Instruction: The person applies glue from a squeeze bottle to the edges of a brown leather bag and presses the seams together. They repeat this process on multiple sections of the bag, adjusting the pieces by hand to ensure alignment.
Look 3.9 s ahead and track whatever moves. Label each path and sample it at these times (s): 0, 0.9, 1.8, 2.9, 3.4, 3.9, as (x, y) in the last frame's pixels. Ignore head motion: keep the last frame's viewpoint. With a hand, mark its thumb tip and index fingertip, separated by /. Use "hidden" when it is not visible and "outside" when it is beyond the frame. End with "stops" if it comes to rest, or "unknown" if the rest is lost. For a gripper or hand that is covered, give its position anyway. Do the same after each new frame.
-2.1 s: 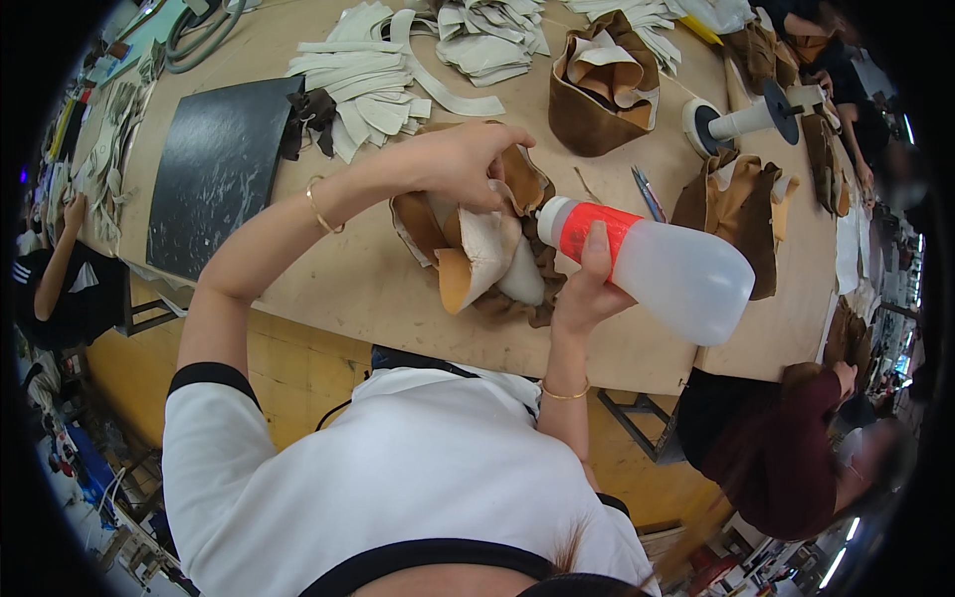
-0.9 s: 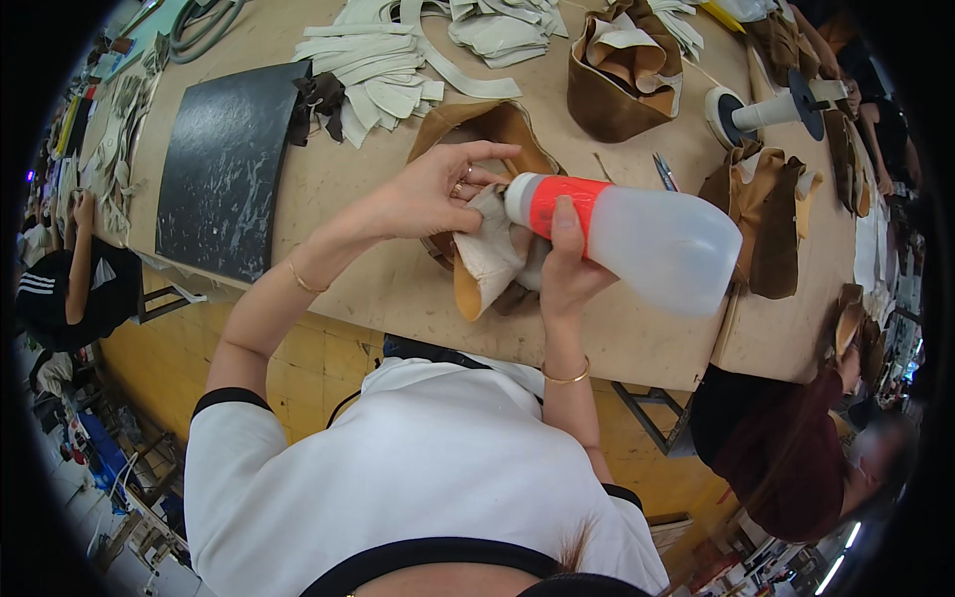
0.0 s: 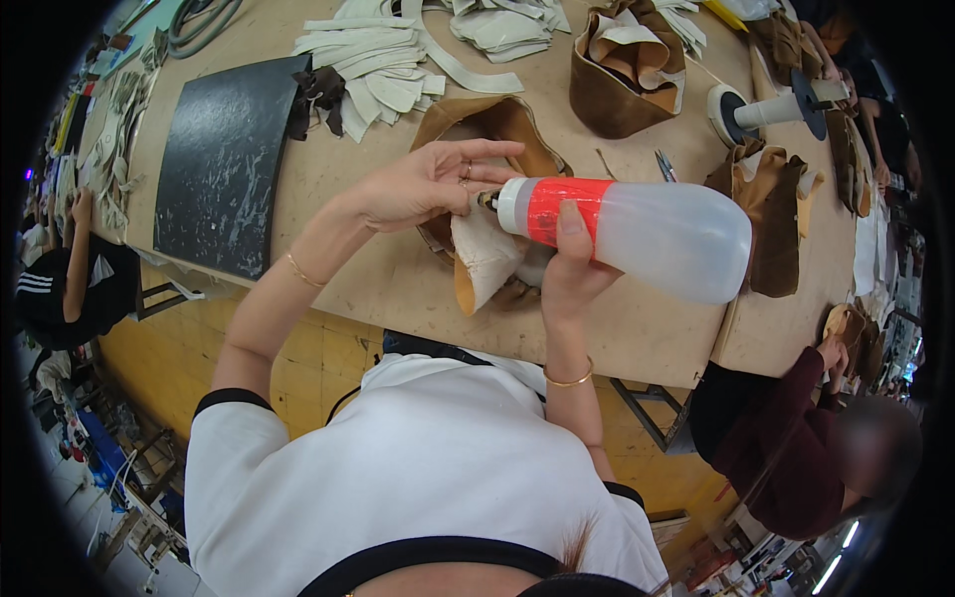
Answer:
translucent squeeze glue bottle with red label: (630, 230) (683, 285) (673, 264) (648, 191) (645, 185) (650, 182)
left hand: (462, 210)/(520, 153) (326, 100)/(326, 91) (516, 177)/(508, 176) (513, 171)/(503, 182) (514, 172)/(505, 184) (507, 174)/(502, 184)
right hand: (560, 201)/(597, 184) (641, 261)/(674, 248) (625, 227)/(656, 223) (581, 167)/(614, 161) (582, 167)/(609, 161) (601, 155)/(618, 155)

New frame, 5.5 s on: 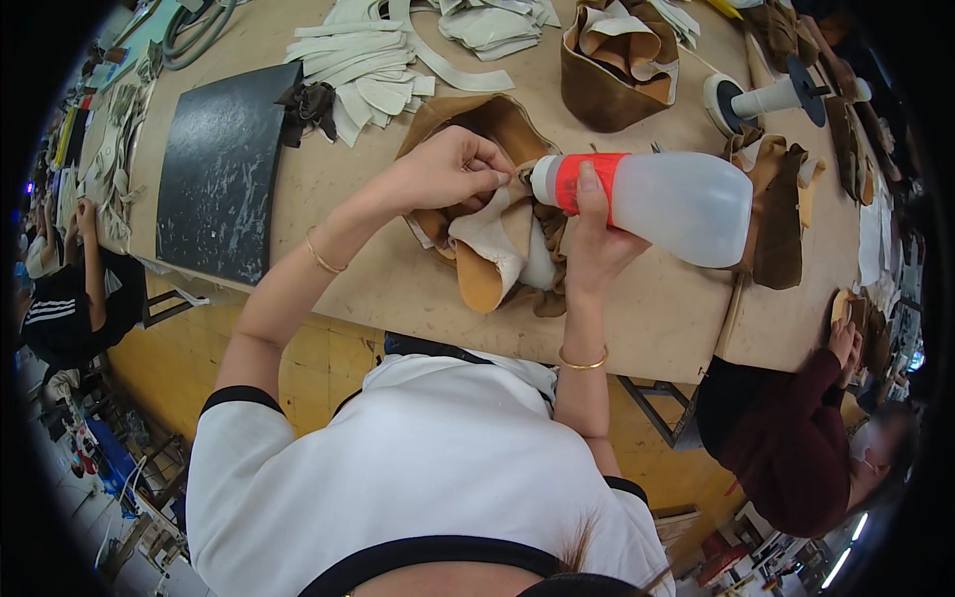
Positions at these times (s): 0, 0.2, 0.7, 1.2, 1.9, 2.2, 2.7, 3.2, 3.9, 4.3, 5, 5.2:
translucent squeeze glue bottle with red label: (648, 200) (658, 199) (622, 196) (628, 202) (633, 180) (631, 182) (644, 176) (666, 228) (636, 218) (674, 223) (648, 224) (649, 225)
brown leather bag piece with cream lining: (486, 209) (485, 205) (481, 207) (486, 207) (486, 207) (488, 206) (490, 204) (487, 200) (484, 201) (495, 191) (492, 185) (502, 191)
left hand: (506, 175)/(508, 179) (505, 168)/(506, 176) (503, 165)/(506, 173) (503, 161)/(505, 172) (498, 164)/(498, 174) (499, 163)/(499, 173) (495, 160)/(499, 162) (493, 208)/(495, 157) (488, 215)/(517, 165) (492, 133)/(522, 95) (506, 268)/(467, 228) (457, 156)/(437, 136)
right hand: (589, 164)/(615, 161) (597, 161)/(617, 160) (549, 174)/(585, 161) (547, 178)/(579, 166) (553, 155)/(585, 146) (558, 157)/(587, 149) (577, 148)/(610, 142) (602, 193)/(644, 184) (557, 173)/(598, 165) (611, 196)/(652, 187) (568, 208)/(605, 196) (577, 219)/(614, 204)

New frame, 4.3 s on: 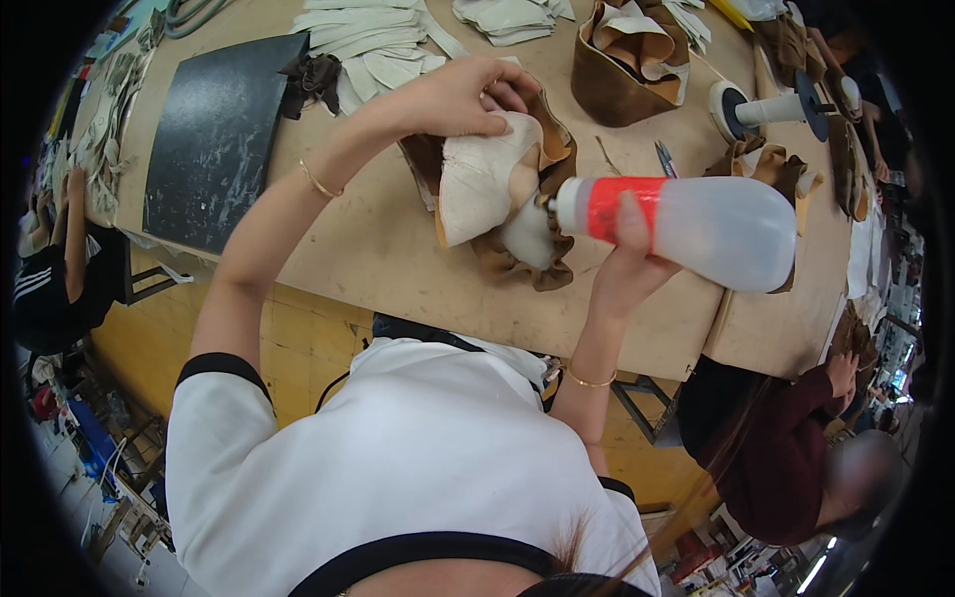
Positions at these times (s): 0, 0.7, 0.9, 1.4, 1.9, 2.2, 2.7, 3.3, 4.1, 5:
translucent squeeze glue bottle with red label: (679, 225) (652, 225) (652, 226) (638, 233) (603, 206) (597, 213) (676, 275) (709, 280) (719, 273) (714, 257)
dark crumpled rag: (310, 82) (310, 82) (310, 82) (310, 82) (310, 82) (310, 82) (310, 82) (318, 88) (461, 152) (321, 180)
left hand: (501, 123)/(533, 88) (507, 260)/(471, 217) (465, 143)/(446, 121) (468, 102)/(450, 78) (430, 222)/(441, 202) (426, 246)/(451, 218) (500, 208)/(537, 194) (312, 79)/(310, 56) (439, 151)/(459, 144) (533, 236)/(552, 215)
right hand: (619, 194)/(658, 189) (574, 204)/(611, 194) (582, 215)/(619, 203) (568, 229)/(598, 210) (520, 209)/(548, 190) (515, 220)/(547, 199) (638, 250)/(667, 239) (707, 269)/(704, 255) (709, 254)/(715, 243) (681, 228)/(705, 220)

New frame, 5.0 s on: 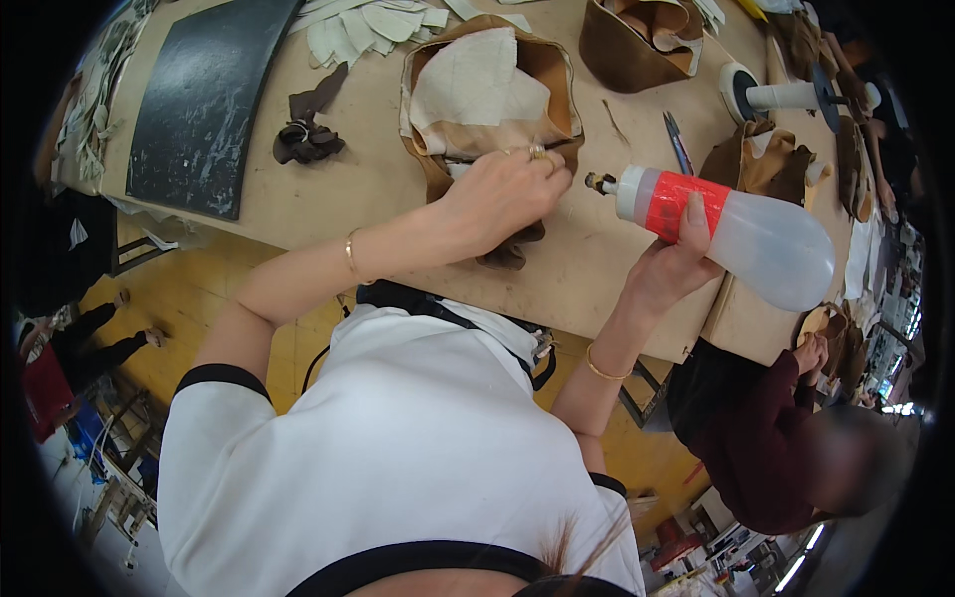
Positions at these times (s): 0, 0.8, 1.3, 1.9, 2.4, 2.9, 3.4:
translucent squeeze glue bottle with red label: (725, 230) (687, 151) (687, 167) (672, 174) (696, 175) (666, 199) (656, 216)
brown leather bag piece with cream lining: (492, 134) (496, 140) (492, 144) (491, 144) (506, 148) stops
left hand: (532, 197)/(553, 175) (546, 186)/(569, 139) (545, 183)/(569, 138) (543, 186)/(572, 142) (541, 273)/(546, 232) (541, 276)/(544, 239) (523, 283)/(532, 246)
right hand: (692, 195)/(716, 192) (627, 128)/(658, 128) (628, 140)/(655, 139) (617, 164)/(636, 158) (657, 169)/(657, 153) (602, 190)/(638, 175) (596, 212)/(632, 198)

